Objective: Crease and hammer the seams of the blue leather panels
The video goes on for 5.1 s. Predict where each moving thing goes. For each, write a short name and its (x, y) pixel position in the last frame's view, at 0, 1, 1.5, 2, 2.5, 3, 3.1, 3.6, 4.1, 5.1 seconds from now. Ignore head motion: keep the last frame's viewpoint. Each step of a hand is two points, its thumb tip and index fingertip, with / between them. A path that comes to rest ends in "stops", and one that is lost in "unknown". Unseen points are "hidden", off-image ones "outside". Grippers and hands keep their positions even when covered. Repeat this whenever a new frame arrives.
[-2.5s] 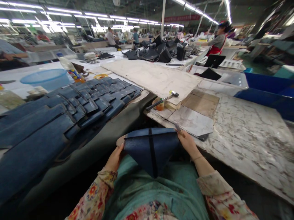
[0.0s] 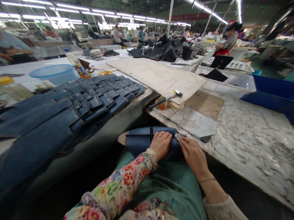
small grey creasing tool: (178, 137) (157, 136) (155, 138) (153, 138) (152, 135) (152, 136) (151, 137) (147, 136) (137, 136) (145, 137)
left hand: (169, 142)/(172, 136) (150, 146)/(152, 137) (149, 150)/(150, 140) (150, 142)/(151, 139) (151, 144)/(152, 139) (149, 146)/(150, 139) (148, 146)/(150, 139) (146, 145)/(148, 141) (133, 144)/(135, 138) (127, 145)/(130, 137)
right hand: (181, 144)/(177, 138) (160, 143)/(156, 138) (159, 143)/(156, 139) (158, 141)/(154, 140) (156, 137)/(154, 137) (156, 139)/(152, 137) (155, 140)/(151, 138) (150, 140)/(147, 139) (144, 141)/(136, 138) (151, 142)/(144, 138)

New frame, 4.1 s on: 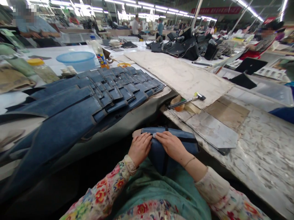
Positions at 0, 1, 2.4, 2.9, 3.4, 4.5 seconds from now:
blue leather panel with black seam: (166, 147) (169, 147) (171, 145) (171, 148) stops
small hammer: (188, 101) (188, 101) (162, 127) (160, 142) hidden (172, 145)
small grey creasing tool: (155, 135) (163, 138) (171, 146) (172, 147) (174, 148) (182, 148)
left hand: (151, 143)/(153, 136) (144, 141)/(147, 134) (153, 138)/(149, 143) (148, 154)/(148, 153) unknown
right hand: (162, 141)/(154, 136) (170, 144)/(162, 139) (178, 156)/(171, 147) (178, 158)/(172, 148) (181, 160)/(174, 150) (187, 158)/(180, 149)

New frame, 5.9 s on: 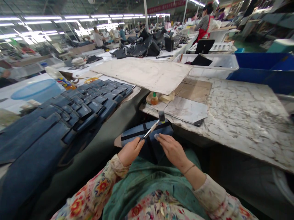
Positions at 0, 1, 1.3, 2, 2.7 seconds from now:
small hammer: (152, 128) (137, 141) (132, 140) (138, 118) (151, 96)
small grey creasing tool: (157, 136) (156, 137) (156, 137) (155, 137) (166, 125)
left hand: (143, 141)/(142, 146) (128, 154)/(129, 159) (123, 158)/(125, 160) (134, 131)/(135, 132) (139, 112)/(141, 107)
right hand: (163, 143)/(156, 138) (162, 144)/(155, 138) (162, 144)/(155, 138) (161, 144)/(155, 137) (170, 133)/(166, 125)

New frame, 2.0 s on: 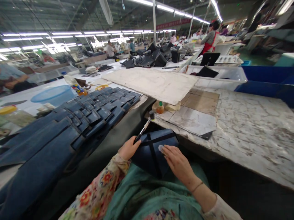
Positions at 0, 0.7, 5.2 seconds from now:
small hammer: (145, 127) (158, 105) (159, 105)
small grey creasing tool: (161, 149) (173, 137) (59, 140)
left hand: (141, 140)/(140, 141) (146, 120)/(147, 115) unknown
right hand: (168, 156)/(161, 148) (177, 145)/(173, 136) (67, 140)/(69, 140)

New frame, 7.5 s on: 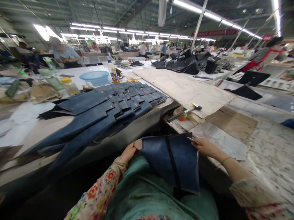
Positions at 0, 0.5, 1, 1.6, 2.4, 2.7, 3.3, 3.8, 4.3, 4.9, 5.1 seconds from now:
blue leather panel with black seam: (170, 160) (166, 163) (166, 161) (169, 153) (169, 149) (170, 149) (169, 149) (169, 149) (171, 153) (170, 156) (170, 156)
small grey creasing tool: (191, 140) (188, 148) (200, 157) (200, 167) (206, 167) (215, 160) (207, 149) (200, 149) (185, 147) (176, 144) (176, 145)
left hand: (139, 146)/(141, 143) (138, 136)/(139, 136) (141, 134)/(142, 134) (188, 152)/(194, 147) (195, 152)/(196, 152) (200, 157)/(200, 152) (198, 157)/(200, 152) (193, 156)/(196, 152) (177, 150)/(180, 146) (168, 153)/(171, 145) (167, 155)/(170, 146)
right hand: (192, 143)/(192, 147) (187, 150)/(190, 152) (198, 159)/(195, 155) (203, 170)/(199, 158) (205, 169)/(202, 158) (212, 163)/(211, 153) (211, 156)/(208, 148) (205, 157)/(200, 149) (188, 154)/(183, 147) (180, 151)/(176, 145) (180, 150)/(176, 146)

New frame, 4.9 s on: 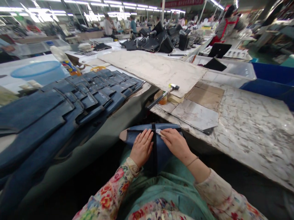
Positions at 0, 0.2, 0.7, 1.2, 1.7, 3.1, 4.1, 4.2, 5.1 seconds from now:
blue leather panel with black seam: (155, 145) (155, 146) (155, 146) (154, 142) (154, 144) (154, 144) (162, 143) (159, 143) (156, 142)
small hammer: (165, 95) (165, 95) (165, 95) (165, 95) (165, 95) (165, 95) (166, 93) (164, 93) (139, 137)
small grey creasing tool: (158, 131) (158, 133) (157, 132) (155, 132) (154, 129) (133, 132) (155, 138) (155, 139) (157, 142)
left hand: (152, 143)/(153, 133) (152, 145)/(153, 135) (153, 136)/(154, 134) (153, 139)/(155, 134) (151, 140)/(153, 133) (129, 139)/(130, 132) (162, 103)/(161, 103) (159, 105)/(157, 109) (129, 155)/(130, 156)
right hand: (163, 137)/(158, 133) (162, 136)/(159, 134) (161, 134)/(158, 134) (160, 136)/(156, 132) (159, 133)/(154, 129) (137, 136)/(133, 135) (161, 146)/(154, 141) (161, 146)/(153, 141) (164, 150)/(156, 144)

